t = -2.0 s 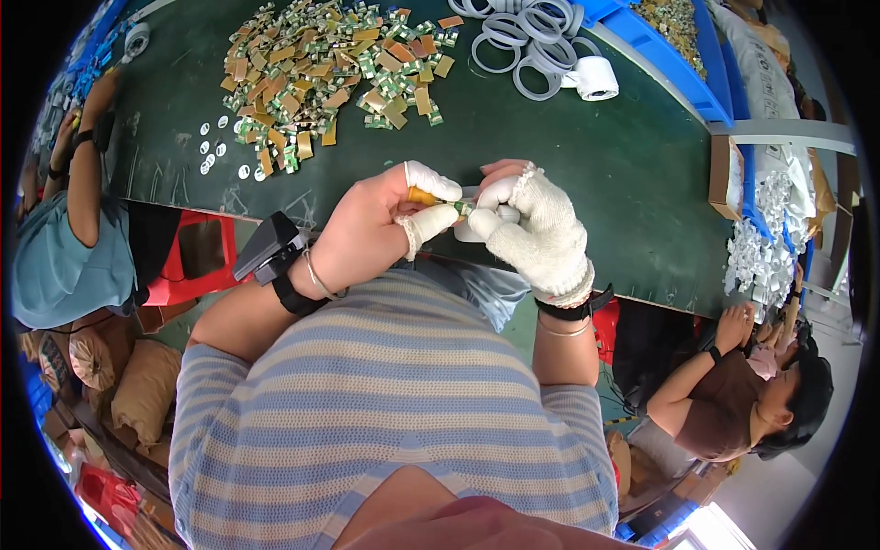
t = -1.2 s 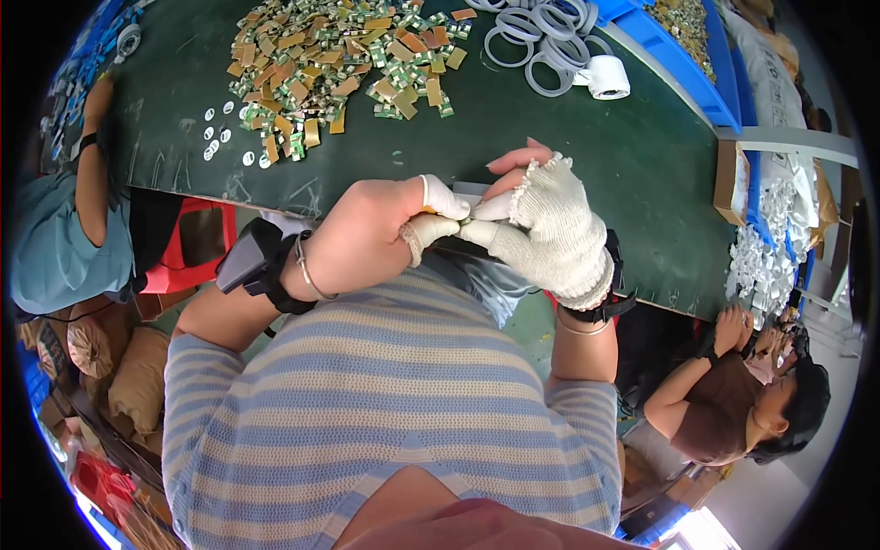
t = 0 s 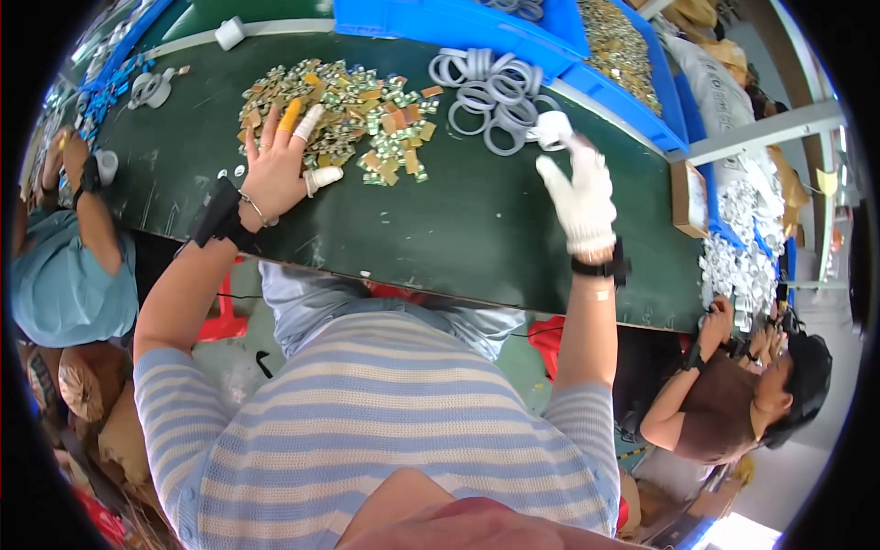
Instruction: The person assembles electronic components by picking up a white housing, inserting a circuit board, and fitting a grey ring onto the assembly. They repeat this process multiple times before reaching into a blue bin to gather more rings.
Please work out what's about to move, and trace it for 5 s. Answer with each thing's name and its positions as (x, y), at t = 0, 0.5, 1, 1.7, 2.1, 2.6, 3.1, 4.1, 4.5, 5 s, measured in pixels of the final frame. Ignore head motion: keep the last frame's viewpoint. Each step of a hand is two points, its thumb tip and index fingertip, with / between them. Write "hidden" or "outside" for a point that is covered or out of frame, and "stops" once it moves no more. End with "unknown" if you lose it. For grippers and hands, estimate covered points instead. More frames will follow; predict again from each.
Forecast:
white cylindrical housing: (553, 131) (518, 175) (399, 213) (417, 196) (419, 217) (421, 225) (437, 256) (489, 222) (465, 270) (459, 274)
grey plastic ring: hidden hidden hidden (443, 235) (428, 244) (429, 252) (432, 259) (496, 211) hidden hidden
small green circuit board: hidden hidden hidden hidden hidden hidden hidden (423, 211) (443, 248) (440, 255)
left hand: (334, 174)/(316, 109) (424, 239)/(421, 169) (390, 202)/(411, 186) (407, 239)/(414, 163) (422, 284)/(408, 173) (424, 290)/(417, 184) (448, 304)/(460, 244) (414, 207)/(424, 191) (430, 256)/(439, 236) (434, 265)/(440, 245)
right hand: (541, 169)/(560, 140) (494, 194)/(511, 157) (471, 116)/(477, 104) (465, 254)/(466, 231) (452, 251)/(450, 228) (452, 251)/(444, 230) (417, 263)/(435, 224) (487, 245)/(489, 239) (464, 261)/(464, 256) (460, 266)/(462, 256)

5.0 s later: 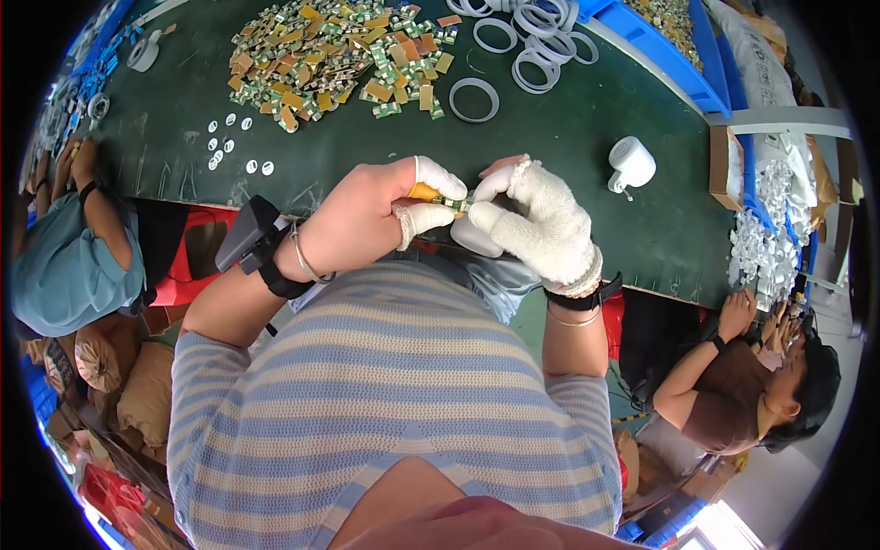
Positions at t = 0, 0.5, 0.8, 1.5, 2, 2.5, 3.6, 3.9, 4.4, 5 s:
white cylindrical housing: (478, 231) (475, 235) (473, 234) (476, 219) (471, 209) (394, 197) (162, 34) stops
white cylindrical housing: (633, 161) (633, 161) (633, 161) (633, 161) (633, 161) (633, 161) (399, 139) (414, 137) (425, 153) (437, 172)
grey plastic ring: (473, 100) (473, 100) (473, 100) (473, 100) (473, 100) (473, 100) (474, 99) (445, 184) (441, 195) (440, 220)
small green circuit board: (457, 205) (455, 218) (454, 221) (458, 209) (454, 219) (366, 156) hidden hidden hidden hidden
left hand: (449, 217)/(456, 193) (446, 224)/(452, 207) (444, 226)/(450, 208) (439, 219)/(449, 201) (440, 228)/(449, 211) (341, 162)/(342, 138) (387, 136)/(397, 108) (359, 128)/(409, 110) unknown
right hand: (480, 219)/(482, 207) (473, 230)/(477, 217) (471, 232)/(476, 221) (473, 219)/(476, 215) (466, 232)/(472, 216) (482, 219)/(489, 183) (468, 128)/(477, 99) (484, 196)/(475, 188) (463, 228)/(482, 194) (464, 241)/(472, 210)

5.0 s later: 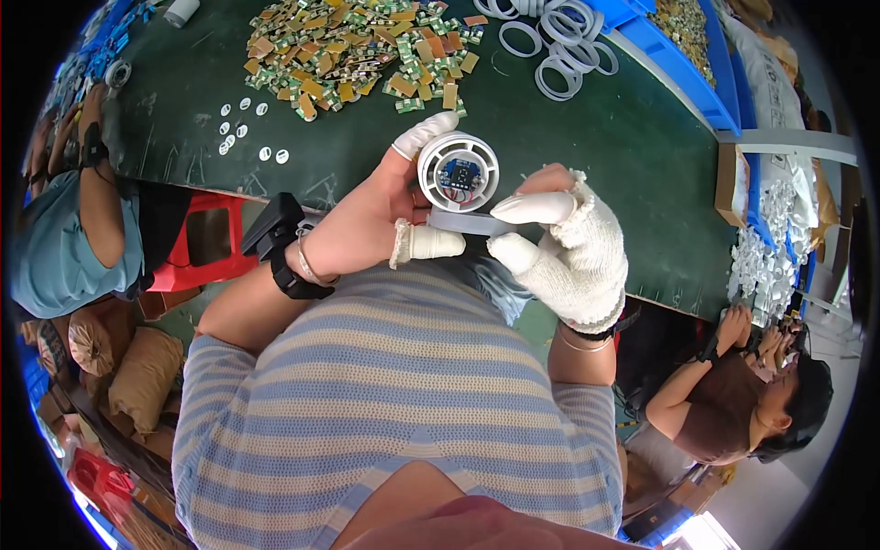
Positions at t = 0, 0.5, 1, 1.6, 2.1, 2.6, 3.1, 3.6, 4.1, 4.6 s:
white cylindrical housing: (458, 172) (419, 230) (429, 200) (448, 161) (459, 171) (459, 176) (473, 221) (546, 181) (524, 189) (503, 237)
grey plastic ring: (467, 223) (495, 210) (483, 158) (468, 204) (467, 205) (464, 204) (464, 222) (542, 173) (521, 174) hidden
small green circuit board: hidden hidden hidden hidden hidden hidden hidden hidden (459, 169) (470, 203)
left hand: (454, 248)/(444, 115) (430, 264)/(476, 189) (438, 227)/(466, 172) (442, 234)/(440, 110) (453, 250)/(449, 121) (456, 247)/(453, 128) (475, 272)/(503, 191) (397, 136)/(403, 122) (447, 174)/(455, 157) (459, 211)/(467, 190)
right hand: (489, 245)/(501, 214) (514, 242)/(519, 233) (530, 211)/(539, 176) (500, 232)/(495, 203) (505, 228)/(494, 199) (500, 223)/(499, 186) (453, 224)/(477, 176) (526, 181)/(540, 162) (523, 204)/(525, 192) (489, 224)/(495, 208)

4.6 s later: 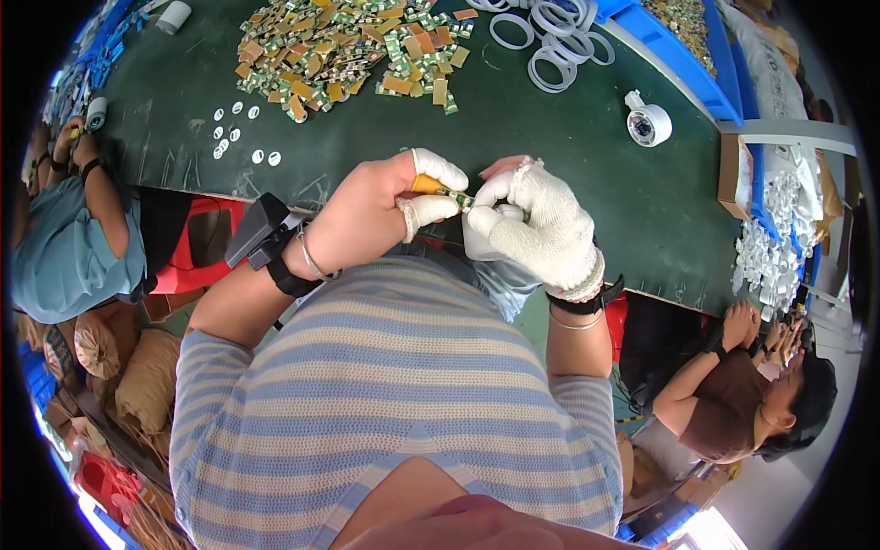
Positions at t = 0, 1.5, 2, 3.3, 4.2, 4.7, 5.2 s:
white cylindrical housing: (488, 234) (481, 238) (480, 215) (91, 118) stops
white cylindrical housing: (649, 124) (649, 124) (649, 124) (434, 176) (436, 187) (449, 163) (448, 167)
grey plastic ring: hidden hidden hidden (566, 52) (500, 168) (450, 199) (453, 201)
small green circuit board: (461, 199) (459, 215) (457, 217) hidden hidden hidden hidden
left hand: (449, 207)/(457, 186) (444, 230)/(451, 206) (438, 226)/(443, 211) (426, 166)/(442, 138) (424, 198)/(448, 116) (441, 248)/(436, 113) (445, 249)/(434, 118)
right hand: (481, 219)/(487, 203) (473, 223)/(482, 215) (461, 230)/(472, 221) (534, 72)/(550, 68) (513, 214)/(515, 182) (488, 224)/(483, 183) (488, 228)/(485, 184)

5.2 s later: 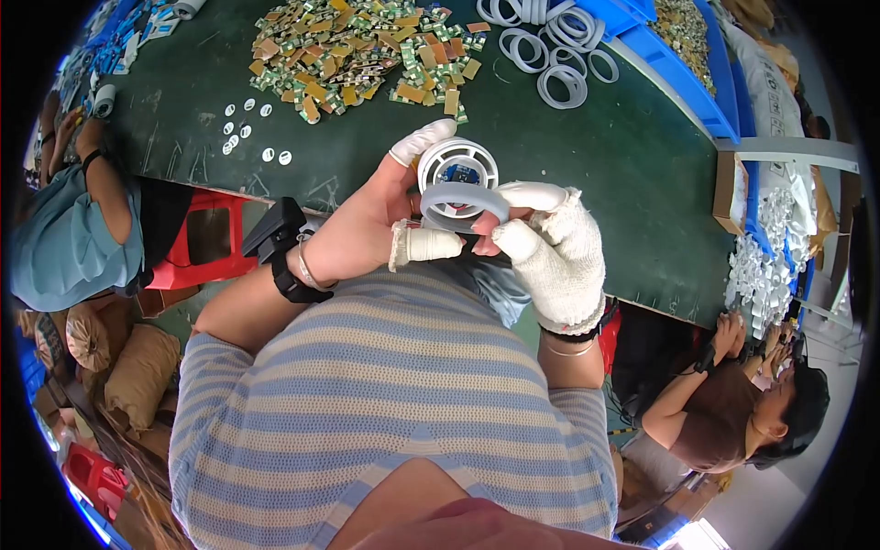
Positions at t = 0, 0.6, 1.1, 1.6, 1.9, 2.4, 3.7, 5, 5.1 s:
white cylindrical housing: (458, 175) (480, 215) (559, 195) (567, 191) (568, 176) (494, 240) (490, 236) (197, 53) (193, 48)
grey plastic ring: (465, 206) (474, 225) (568, 195) (573, 184) (577, 169) hidden hidden hidden hidden
small green circuit board: hidden hidden hidden hidden (460, 113) (473, 194) (468, 210) hidden hidden
left hand: (454, 253)/(447, 126) (470, 261)/(495, 180) (446, 124)/(468, 102) (438, 99)/(464, 90) (455, 121)/(466, 100) (455, 201)/(475, 179) (456, 222)/(466, 201) (219, 91)/(193, 66) (232, 96)/(200, 66)
right hand: (499, 233)/(496, 191) (454, 231)/(490, 157) (552, 152)/(569, 163) (526, 221)/(543, 199) (550, 203)/(552, 199) (499, 212)/(503, 203) (486, 228)/(494, 214) (649, 151)/(663, 152) (649, 151)/(662, 152)

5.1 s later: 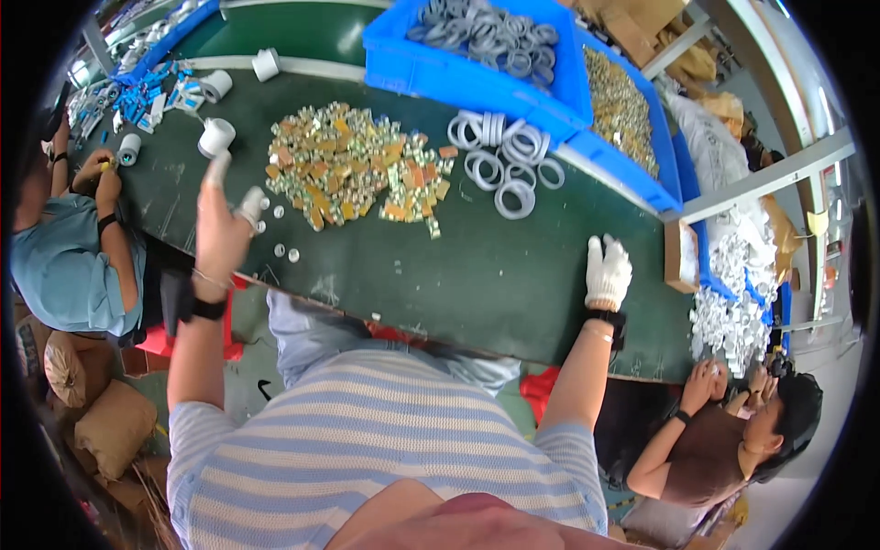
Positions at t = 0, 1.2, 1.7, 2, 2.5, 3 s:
white cylindrical housing: (216, 137) (197, 106) stops
left hand: (249, 194)/(225, 160) (306, 239)/(300, 220) (227, 203)/(216, 181) unknown
right hand: (594, 240)/(607, 237) (538, 179)/(542, 159) (548, 159)/(550, 154) (555, 155)/(554, 154) (572, 63)/(584, 60) (525, 27)/(546, 40)

